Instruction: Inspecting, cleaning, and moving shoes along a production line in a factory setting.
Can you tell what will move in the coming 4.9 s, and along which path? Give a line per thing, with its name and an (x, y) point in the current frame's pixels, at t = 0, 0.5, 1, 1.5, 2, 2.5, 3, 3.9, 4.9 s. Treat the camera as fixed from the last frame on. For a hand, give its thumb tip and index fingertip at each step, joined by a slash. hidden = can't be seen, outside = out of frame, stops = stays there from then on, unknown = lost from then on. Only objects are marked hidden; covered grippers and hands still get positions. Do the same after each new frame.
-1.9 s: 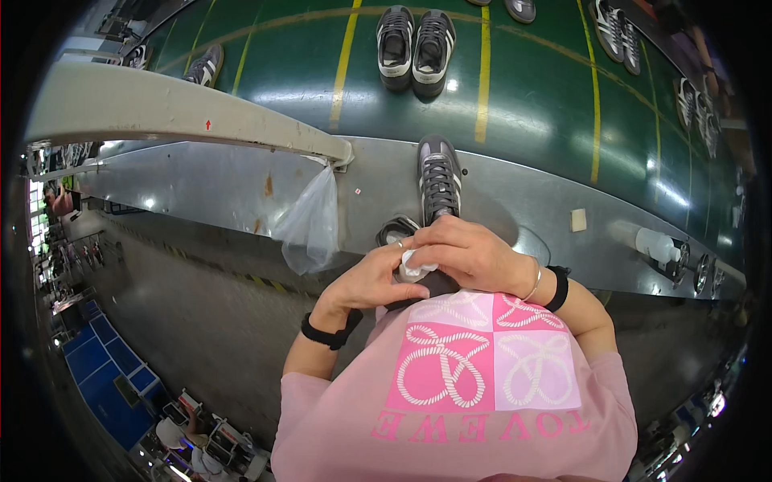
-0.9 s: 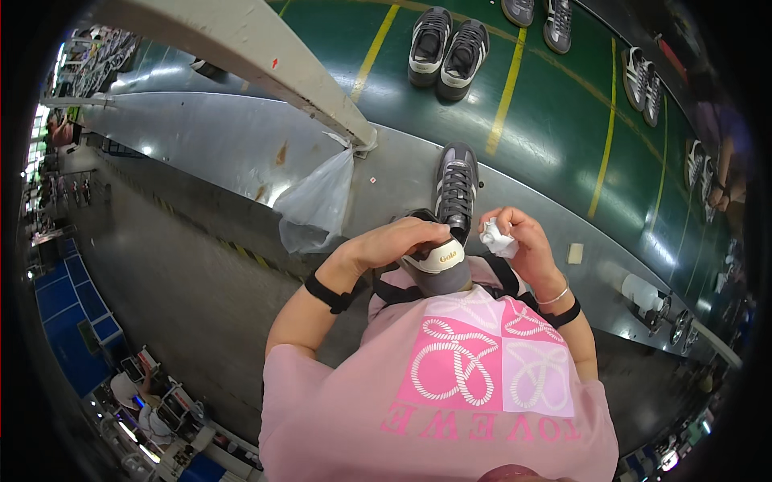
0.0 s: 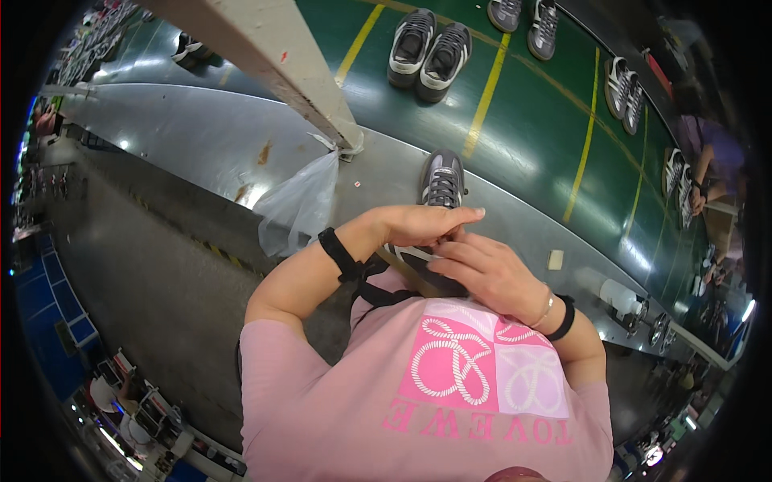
grey sneaker with white stripes: (422, 265) (421, 269) (431, 267) (427, 269) (416, 246) (388, 194) (395, 194) (200, 134) (232, 61)
grey sneaker with white stripes: (443, 183) (443, 183) (443, 183) (443, 183) (443, 183) (443, 183) (445, 208) (256, 86) (308, 39)
crumpled white cloth: (434, 254) (438, 258) (471, 252) (456, 250) (506, 227) (514, 236) (524, 235) (526, 239) (535, 246)
left hand: (478, 213)/(465, 256) (464, 211)/(456, 261) (452, 213)/(450, 268) (438, 210)/(446, 264) (442, 272)/(431, 257) (392, 262)/(378, 253) (416, 241)/(398, 245) (224, 140)/(212, 153) (306, 157)/(304, 158)
right hand: (464, 277)/(444, 263) (471, 273)/(449, 272) (471, 257)/(465, 251) (460, 259)/(457, 252) (503, 226)/(505, 220) (516, 230)/(514, 224) (530, 229)/(525, 222) (533, 232)/(528, 227) (541, 239)/(536, 234)

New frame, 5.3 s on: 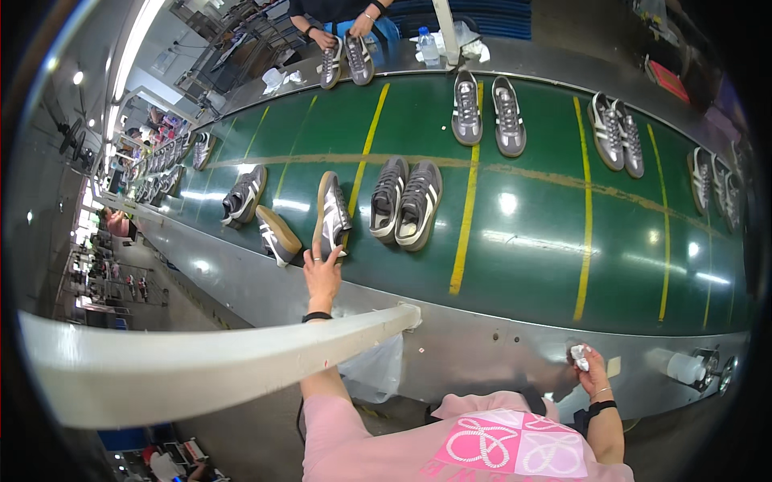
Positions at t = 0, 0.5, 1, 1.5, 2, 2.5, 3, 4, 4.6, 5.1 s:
grey sneaker with white stripes: (279, 235) (276, 232) (274, 234) (282, 216) stops
grey sneaker with white stripes: (332, 214) (307, 220) stops
grey sneaker with white stripes: (628, 139) (628, 139) (628, 139) (628, 139) (628, 139) (628, 139) (628, 139) (633, 183) (564, 365) (549, 360)
grey sneaker with white stripes: (606, 131) (606, 131) (606, 131) (606, 131) (606, 131) (606, 131) (606, 131) (614, 153) (539, 351) (530, 384)
crumpled white cloth: (580, 357) (587, 367) (595, 373) (593, 368) (585, 355) (580, 357) (574, 364) (573, 352) (611, 364) (700, 372)
left hand: (336, 267)/(338, 247) (304, 257)/(289, 243) (283, 254)/(276, 253) (299, 278)/(297, 267) (412, 379)/(417, 378) (579, 297)/(581, 286) (625, 148)/(614, 113) (616, 186)/(606, 166) (532, 385)/(541, 378) (557, 322)/(547, 306)
right hand: (585, 349)/(581, 344) (594, 357)/(588, 354) (602, 363)/(597, 360) (600, 359)/(594, 355) (590, 350)/(584, 344) (584, 351)/(578, 347) (579, 357)/(570, 357) (576, 346)/(569, 342) (614, 360)/(609, 355) (699, 370)/(702, 366)

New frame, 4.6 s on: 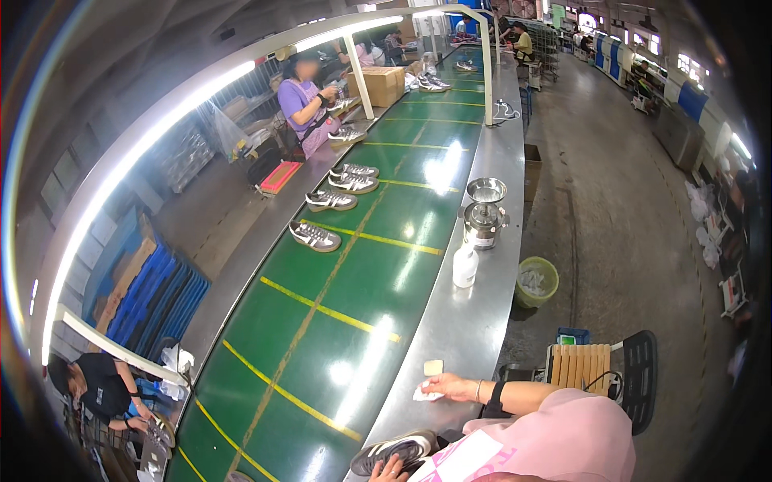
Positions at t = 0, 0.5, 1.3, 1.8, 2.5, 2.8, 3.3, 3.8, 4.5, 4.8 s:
grey sneaker with white stripes: (396, 452) (401, 451) (401, 441) (345, 411) (335, 434) (334, 437) (330, 439) (335, 438) (362, 455) (362, 455)
grey sneaker with white stripes: (376, 469) (412, 475) (412, 475) (412, 475) (412, 475) (412, 475) (412, 475) (412, 475) (412, 475) (420, 475)
crumpled white cloth: (427, 392) (470, 259) (487, 195) (487, 181) hidden hidden hidden hidden (408, 380) (409, 387)
left hand: (405, 478)/(404, 469) (365, 444)/(353, 446) (357, 444)/(347, 453) (321, 419)/(304, 431) (317, 418)/(304, 427) (319, 411)/(302, 421) (321, 409)/(304, 420) (324, 409)/(306, 419) (359, 458)/(353, 469) (384, 479)/outside
right hand: (422, 390)/(418, 392) (465, 265)/(463, 258) (489, 196)/(487, 194) (486, 180)/(483, 177) (400, 422)/(393, 425) (393, 426)/(385, 427) (396, 421)/(387, 424) (400, 419)/(393, 423) (416, 370)/(404, 377) (415, 378)/(404, 384)

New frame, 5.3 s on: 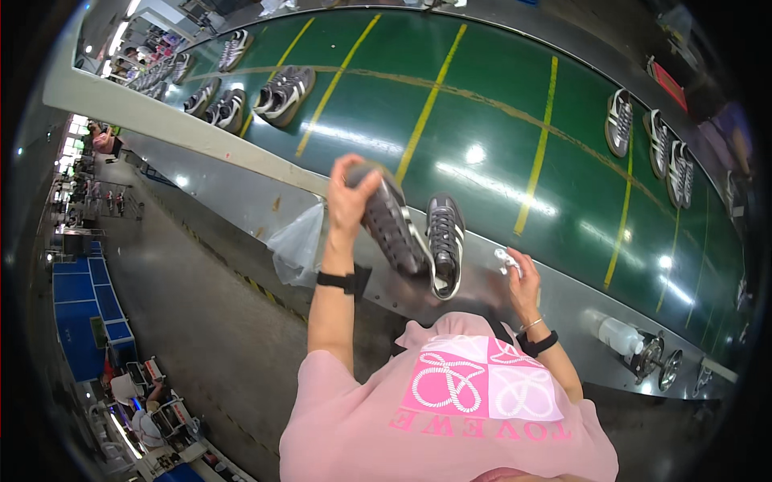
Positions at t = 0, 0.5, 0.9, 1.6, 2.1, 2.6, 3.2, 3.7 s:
grey sneaker with white stripes: (390, 223) (454, 191) (463, 195) (437, 193) (442, 193) (435, 189) (399, 248) (398, 235)
crumpled white cloth: (507, 260) hidden hidden hidden hidden (508, 254) (563, 303) (560, 302)
left hand: (381, 178)/(365, 163) (469, 154)/(449, 130) (478, 160)/(459, 134) (451, 153)/(432, 131) (448, 148)/(431, 129) (408, 119)/(394, 108) (401, 188)/(396, 182) (417, 183)/(415, 177)
right hand: (512, 266)/(509, 252) (465, 256)/(457, 245) (463, 263)/(458, 253) (447, 265)/(448, 262) (440, 262)/(441, 256) (507, 269)/(506, 256) (552, 311)/(560, 297) (594, 307)/(593, 300)

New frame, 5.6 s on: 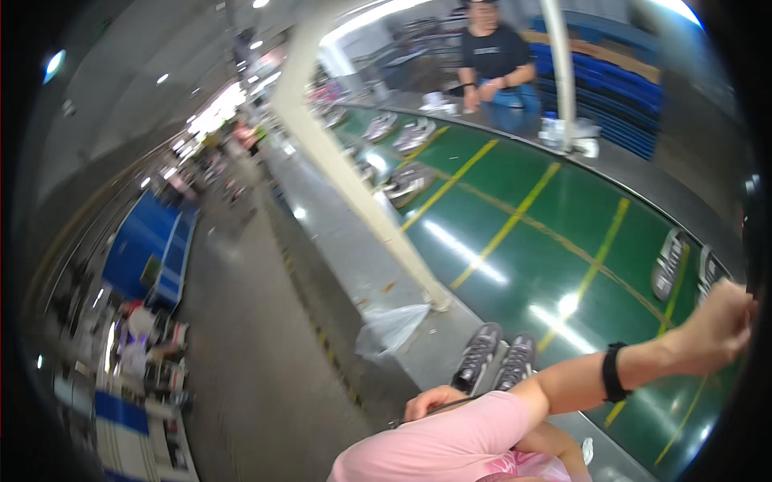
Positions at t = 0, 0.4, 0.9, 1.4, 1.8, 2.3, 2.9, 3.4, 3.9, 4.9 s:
black cable: (416, 417) (492, 335) (571, 285) (572, 448) (570, 457) stops
right hand: (445, 401)/(435, 404) (480, 340)/(470, 341) (553, 330)/(548, 328) (553, 363)/(550, 363) (515, 386)/(513, 388) (499, 396)/(518, 385) (506, 401)/(524, 383) (505, 392)/(515, 375) (521, 391)/(518, 381) (501, 394)/(528, 374)

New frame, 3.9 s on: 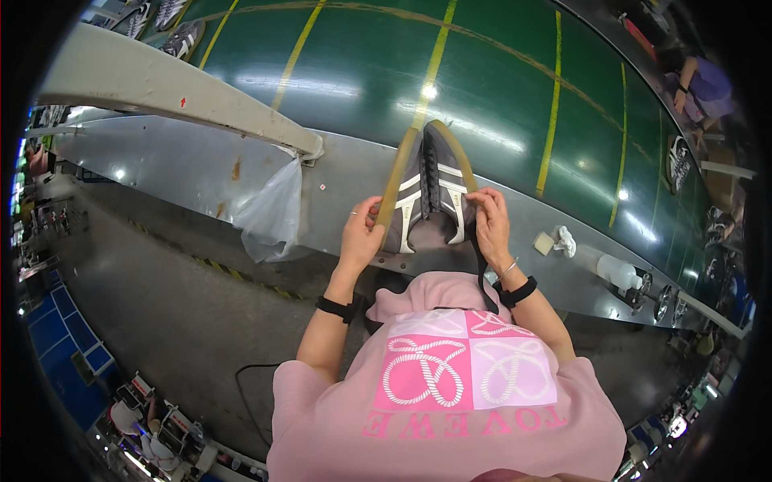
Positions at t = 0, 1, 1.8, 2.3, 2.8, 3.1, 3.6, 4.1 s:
grey sneaker with white stripes: (450, 181) (450, 179) (455, 167) (456, 111) (411, 28) (411, 28) (411, 28) hidden
grey sneaker with white stripes: (404, 190) (405, 186) (412, 183) (438, 130) (366, 24) (366, 24) (366, 24) hidden
left hand: (378, 226)/(379, 200) (407, 224)/(380, 180) (385, 218)/(385, 217) (370, 262)/(364, 256) (344, 311)/(339, 305) (315, 350)/(320, 351) (254, 351)/(258, 348) (193, 325)/(196, 322)
right hand: (481, 208)/(471, 198) (458, 220)/(479, 186) (428, 243)/(418, 218) (462, 164)/(455, 137) (331, 220)/(323, 221) (301, 289)/(299, 284) (283, 231)/(287, 227) (147, 258)/(151, 257)

